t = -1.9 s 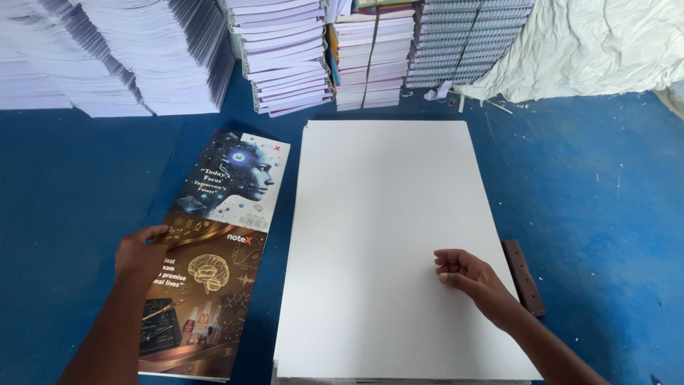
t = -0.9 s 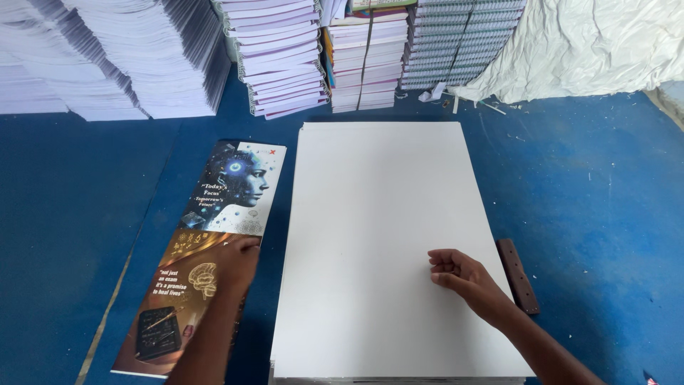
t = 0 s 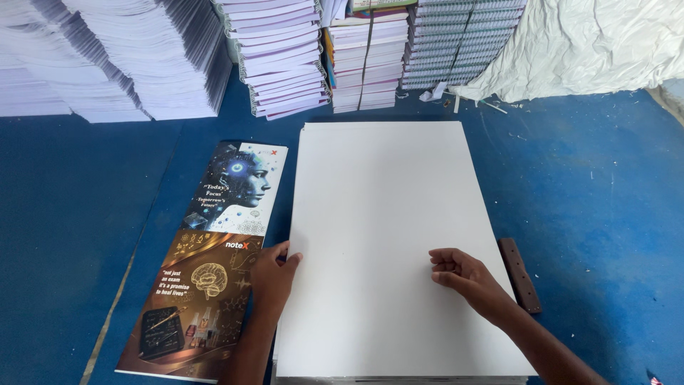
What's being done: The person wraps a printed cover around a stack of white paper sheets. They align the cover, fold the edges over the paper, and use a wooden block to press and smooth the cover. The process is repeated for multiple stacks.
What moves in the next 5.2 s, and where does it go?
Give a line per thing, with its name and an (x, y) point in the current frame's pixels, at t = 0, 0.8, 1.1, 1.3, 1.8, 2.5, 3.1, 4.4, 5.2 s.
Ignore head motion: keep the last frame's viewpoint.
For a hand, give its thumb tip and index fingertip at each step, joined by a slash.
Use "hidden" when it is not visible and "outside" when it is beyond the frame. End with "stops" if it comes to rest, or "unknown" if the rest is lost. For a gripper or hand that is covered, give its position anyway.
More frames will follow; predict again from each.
large printed cover sheet with white back: (391, 233) (393, 233) (393, 232) (395, 232) (407, 230) (424, 230) (442, 232) (428, 235) (417, 224)
left hand: (300, 254)/(288, 243) (309, 261)/(270, 239) (314, 262)/(262, 241) (314, 262)/(266, 240) (320, 254)/(302, 241) (324, 242)/(314, 228) (333, 246)/(329, 224) (336, 250)/(334, 227) (345, 250)/(333, 223)
right hand: (434, 275)/(433, 257) (472, 256)/(491, 259) (470, 257)/(503, 241) (474, 250)/(504, 240) (503, 235)/(509, 232) (525, 235)/(534, 224) (537, 219)/(545, 218) (463, 166)/(457, 179) (403, 214)/(423, 172)

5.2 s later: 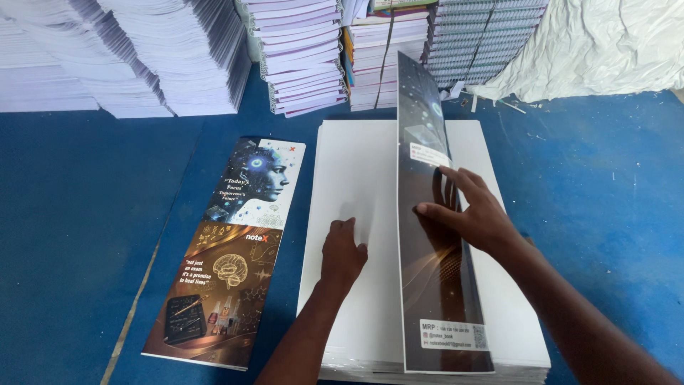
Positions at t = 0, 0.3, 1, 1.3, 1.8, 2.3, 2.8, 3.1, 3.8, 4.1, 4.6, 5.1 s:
large printed cover sheet with white back: (436, 221) (424, 219) (409, 218) (407, 220) (405, 222) (403, 224) stops
left hand: (363, 246)/(351, 219) (363, 247)/(351, 217) (372, 230)/(364, 243) (370, 232)/(355, 246) (368, 237)/(344, 220) (365, 239)/(342, 219) (365, 239)/(342, 219) (365, 240)/(342, 219) (363, 239)/(339, 216) (363, 240)/(342, 217) (364, 242)/(357, 222) (363, 242)/(355, 221)
right hand: (424, 210)/(443, 170) (407, 218)/(428, 174) (383, 230)/(406, 185) (404, 214)/(421, 179) (399, 221)/(416, 183) (394, 225)/(412, 187) stops

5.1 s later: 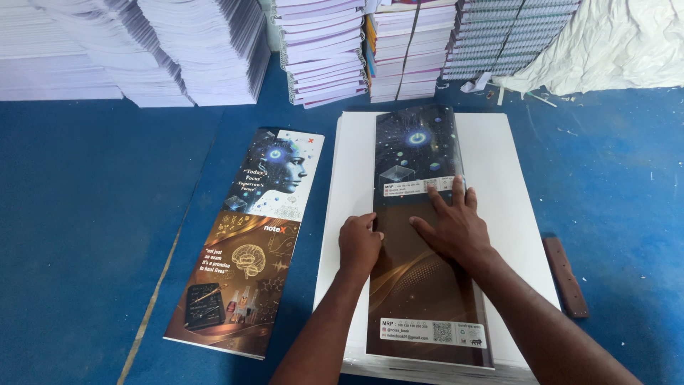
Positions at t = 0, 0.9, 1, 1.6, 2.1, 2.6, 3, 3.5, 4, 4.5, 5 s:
dark brown wooden block: (565, 276) (565, 276) (565, 276) (565, 276) (565, 276) (565, 276) (565, 276) (565, 276) (569, 275) (572, 265) (520, 196)
left hand: (381, 235)/(374, 214) (382, 235)/(375, 215) (382, 234)/(377, 215) (393, 238)/(385, 223) (395, 240)/(405, 207) (399, 238)/(404, 209) (400, 240)/(407, 207) (405, 247)/(405, 207) (404, 247)/(406, 206) (406, 247)/(412, 208) (408, 249)/(412, 209)
right hand: (412, 223)/(430, 186) (412, 222)/(432, 186) (412, 223)/(432, 186) (414, 223)/(431, 189) (413, 222)/(440, 186) (415, 223)/(444, 192) (429, 224)/(445, 195) (521, 222)/(522, 215) (550, 258)/(561, 271) (553, 265)/(564, 264) (498, 206)/(479, 186)

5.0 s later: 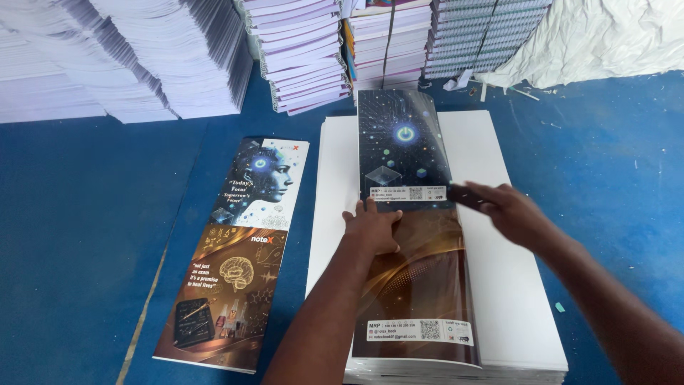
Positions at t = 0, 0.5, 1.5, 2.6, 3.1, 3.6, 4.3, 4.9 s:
dark brown wooden block: (483, 203) (461, 227) (464, 178) (444, 130) (436, 111) (432, 96) (431, 85) (435, 88)
right hand: (483, 205)/(464, 186) (454, 238)/(441, 219) (456, 204)/(448, 186) (452, 171)/(446, 153) (450, 155)/(445, 137) (447, 140)/(446, 123) (444, 125)/(447, 109) (444, 128)/(448, 113)

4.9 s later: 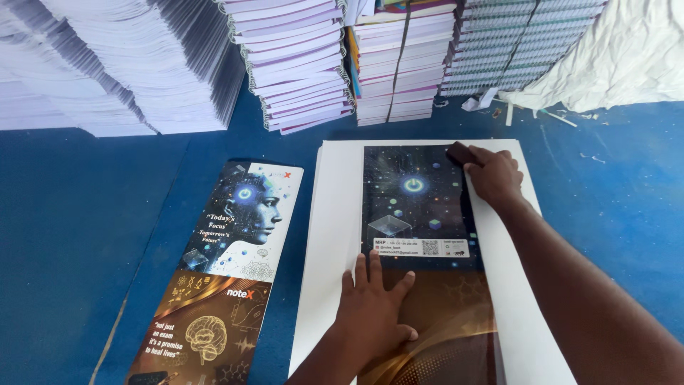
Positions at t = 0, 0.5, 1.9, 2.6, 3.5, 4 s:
dark brown wooden block: (478, 163) (476, 184) (478, 218) (483, 244) (491, 277) (491, 290)
right hand: (467, 166)/(473, 148) (468, 188)/(469, 168) (471, 224)/(466, 201) (476, 250)/(468, 227) (481, 282)/(474, 257) (484, 297)/(476, 271)

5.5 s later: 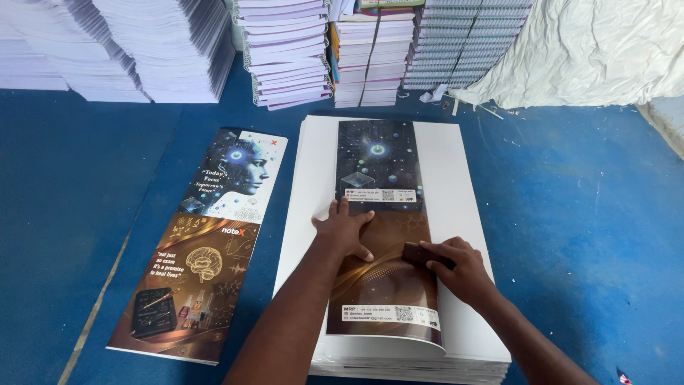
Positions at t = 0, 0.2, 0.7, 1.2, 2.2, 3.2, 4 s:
dark brown wooden block: (436, 260) (436, 261) (437, 272) (439, 290) (445, 320) (463, 286) (510, 277)
right hand: (431, 264)/(422, 245) (430, 266)/(421, 248) (433, 279)/(423, 260) (436, 297)/(421, 278) (444, 326)/(425, 315) (461, 292)/(447, 278) (507, 269)/(518, 255)

